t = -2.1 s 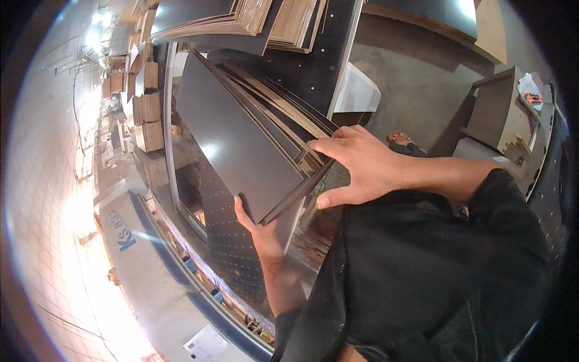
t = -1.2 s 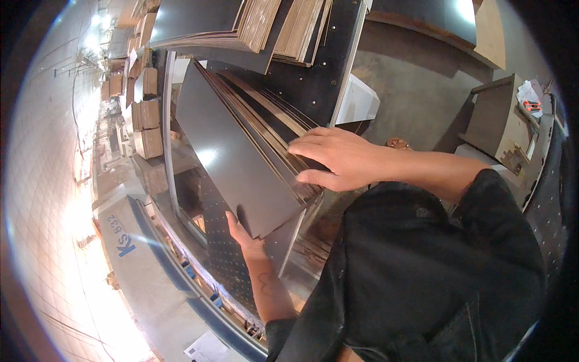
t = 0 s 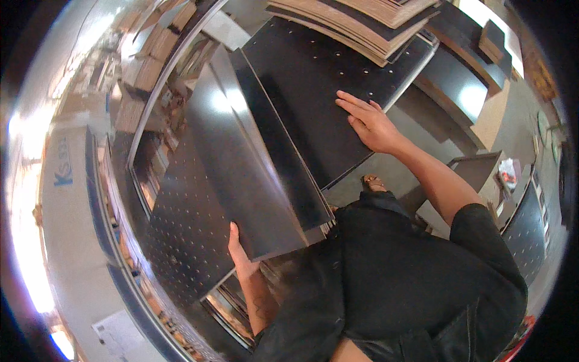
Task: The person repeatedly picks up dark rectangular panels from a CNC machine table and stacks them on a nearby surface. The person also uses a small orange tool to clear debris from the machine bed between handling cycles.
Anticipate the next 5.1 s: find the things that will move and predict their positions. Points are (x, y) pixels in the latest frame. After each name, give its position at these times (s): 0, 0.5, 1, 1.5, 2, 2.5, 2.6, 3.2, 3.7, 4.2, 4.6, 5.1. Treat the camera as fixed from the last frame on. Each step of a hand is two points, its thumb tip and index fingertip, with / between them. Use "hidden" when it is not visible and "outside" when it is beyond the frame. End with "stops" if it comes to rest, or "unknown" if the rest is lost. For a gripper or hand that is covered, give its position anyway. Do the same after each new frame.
stack of dark panels: (249, 158) (243, 216) (228, 232) (222, 240) (233, 234) (231, 237) (232, 238) (232, 225) (227, 222) (228, 226) (229, 221) (216, 210)
stack of dark panels: (312, 113) (301, 114) (290, 105) stops
left hand: (230, 223)/(240, 212) (255, 264)/(254, 258) (250, 274)/(249, 269) (248, 274)/(236, 270) (243, 269)/(225, 263) (216, 273)/(210, 262) (219, 273)/(210, 263) (166, 237)/(167, 227) (159, 228)/(166, 212) (162, 227)/(169, 215) (162, 215)/(170, 207) (183, 240)/(184, 228)
right hand: (353, 119)/(339, 102) (356, 112)/(341, 98) (283, 135)/(274, 111) (235, 224)/(215, 189) (221, 219)/(214, 186) (211, 232)/(212, 200) (214, 233)/(215, 202) (183, 202)/(195, 183) (187, 202)/(197, 184) (192, 212)/(200, 187) (195, 205)/(201, 180) (217, 211)/(223, 184)

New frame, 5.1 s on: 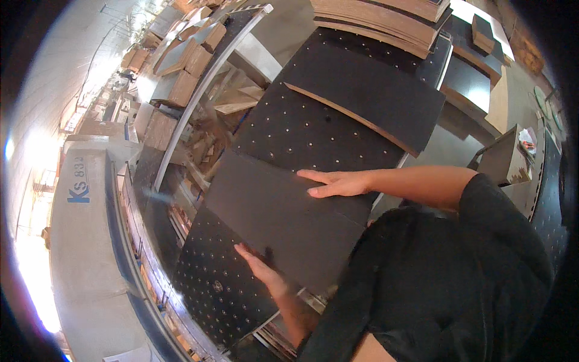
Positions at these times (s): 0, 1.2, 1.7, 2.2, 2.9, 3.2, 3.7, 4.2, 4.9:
stack of dark panels: (282, 215) (305, 171) (305, 171) (305, 171) (305, 171) (305, 171) (305, 171) (330, 138) (328, 140)
stack of dark panels: (366, 92) (366, 92) (366, 92) (366, 92) (366, 92) (366, 92) (366, 92) (387, 87) (400, 83)
thin bundle of dark panels: (407, 5) (407, 5) (407, 5) outside (390, 31) (400, 57) (390, 71) (385, 74) (402, 73)
left hand: (241, 253)/(238, 243) (225, 231)/(214, 218) (426, 15)/(395, 8) outside/(385, 1) (385, 62)/(364, 59) (404, 111)/(383, 101) (389, 128)/(368, 126) (320, 155)/(298, 166) (317, 159)/(299, 163)
right hand: (308, 195)/(301, 175) (410, 6)/outside outside outside (464, 44)/(442, 28) (444, 58)/(423, 46) (425, 70)/(414, 55) (407, 80)/(398, 62) (428, 17)/outside

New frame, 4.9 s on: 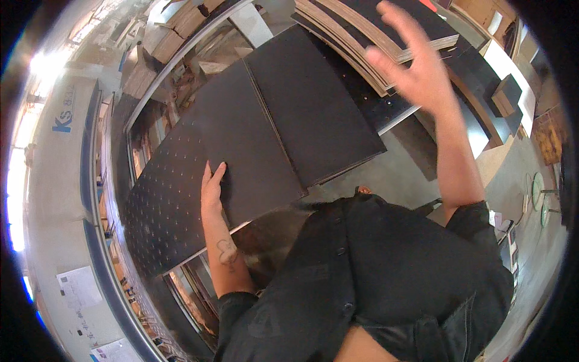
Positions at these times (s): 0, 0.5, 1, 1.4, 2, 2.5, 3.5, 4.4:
stack of dark panels: (246, 145) (277, 170) (277, 170) (277, 170) (277, 170) (277, 170) (241, 152) (240, 150)
thin bundle of dark panels: (385, 16) (397, 25) (362, 20) (320, 69) (315, 100) (320, 104) (312, 110) hidden
dark rectangular panel: hidden hidden hidden hidden (242, 144) (242, 144) (235, 145) (296, 119)
left hand: (221, 163)/(215, 157) (256, 71)/(255, 63) (324, 21)/(321, 33) (261, 100)/(260, 99) (305, 145)/(309, 150) (214, 153)/(198, 155) (212, 163)/(209, 168) (245, 126)/(243, 131)
right hand: (373, 57)/(388, 13) (415, 22)/outside (388, 41)/(406, 18) (371, 120)/(383, 74) (376, 114)/(368, 104) (364, 109)/(373, 89) (343, 128)/(355, 96) (344, 111)/(354, 85)

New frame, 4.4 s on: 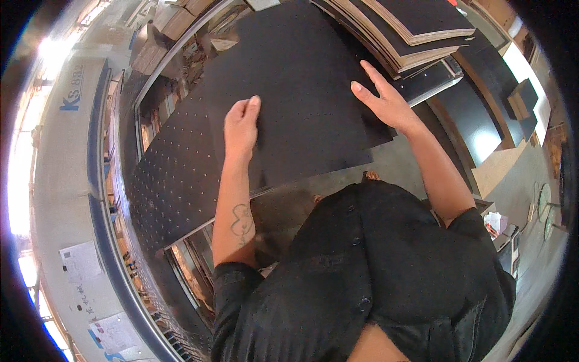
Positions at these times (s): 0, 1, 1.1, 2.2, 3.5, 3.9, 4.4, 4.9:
stack of dark panels: (219, 109) (219, 109) (219, 109) (219, 109) (219, 109) (242, 132) (213, 155) (175, 200)
stack of dark panels: (375, 131) (375, 131) (375, 131) (375, 131) (375, 131) (312, 87) (265, 123) (199, 157)
dark rectangular panel: (303, 95) (321, 89) (320, 89) (336, 137) (336, 137) hidden hidden hidden
dark panel with scuff mark: (219, 104) (245, 118) (243, 119) (338, 19) outside outside outside hidden
left hand: (250, 100)/(250, 106) (225, 130)/(219, 139) (222, 132)/(218, 141) (256, 16)/(272, 27) (203, 130)/(198, 134) (232, 169)/(229, 165) (210, 185)/(211, 173) (185, 221)/(186, 215)
right hand: (353, 89)/(366, 65) (340, 95)/(349, 59) (340, 95)/(349, 59) (448, 24)/(444, 4) (374, 95)/(370, 76) (355, 66)/(347, 52) unknown

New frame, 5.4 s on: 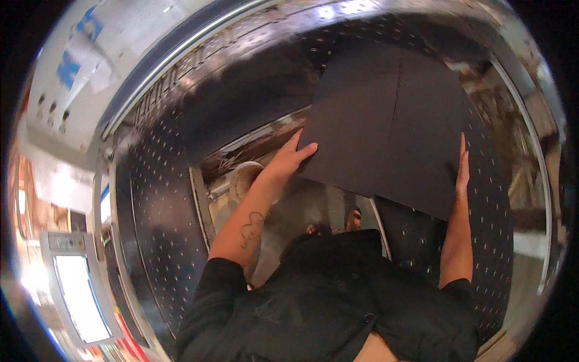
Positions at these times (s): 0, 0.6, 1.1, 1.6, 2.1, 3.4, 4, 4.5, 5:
stack of dark panels: (351, 118) (193, 130) (149, 152) (122, 162) (122, 166) (122, 166) (132, 169) (127, 147) (127, 141)
stack of dark panels: (425, 134) (250, 98) (189, 125) (149, 146) (148, 146) (150, 148) (156, 145) (150, 125) (152, 117)
left hand: (317, 145)/(312, 130) (191, 160)/(189, 156) (147, 192)/(151, 194) (146, 230)/(152, 233) (138, 221)/(144, 226) (139, 223)/(142, 223) (126, 211)/(130, 206) (125, 167)/(126, 175) (125, 146)/(125, 158)

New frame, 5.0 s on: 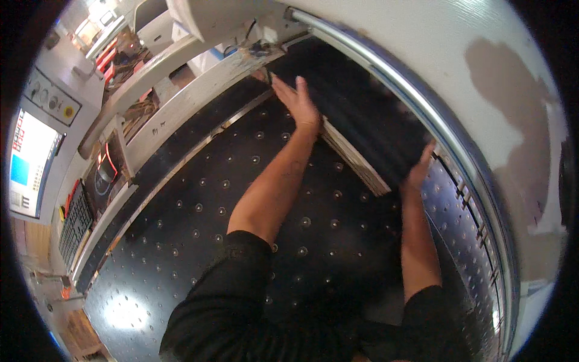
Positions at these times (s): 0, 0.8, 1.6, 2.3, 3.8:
stack of dark panels: (312, 77) (313, 75) (308, 74) (325, 79) (324, 83)
stack of dark panels: (375, 127) (377, 126) (383, 116) (376, 133) (366, 133)
left hand: (300, 77)/(275, 75) (302, 74)/(273, 73) (361, 123)/(323, 120) (361, 151)/(327, 132) (366, 184)/(343, 148)
right hand: (429, 148)/(425, 135) (429, 142)/(431, 132) (435, 143)/(432, 131) (413, 134)/(428, 131) (404, 129)/(401, 121)

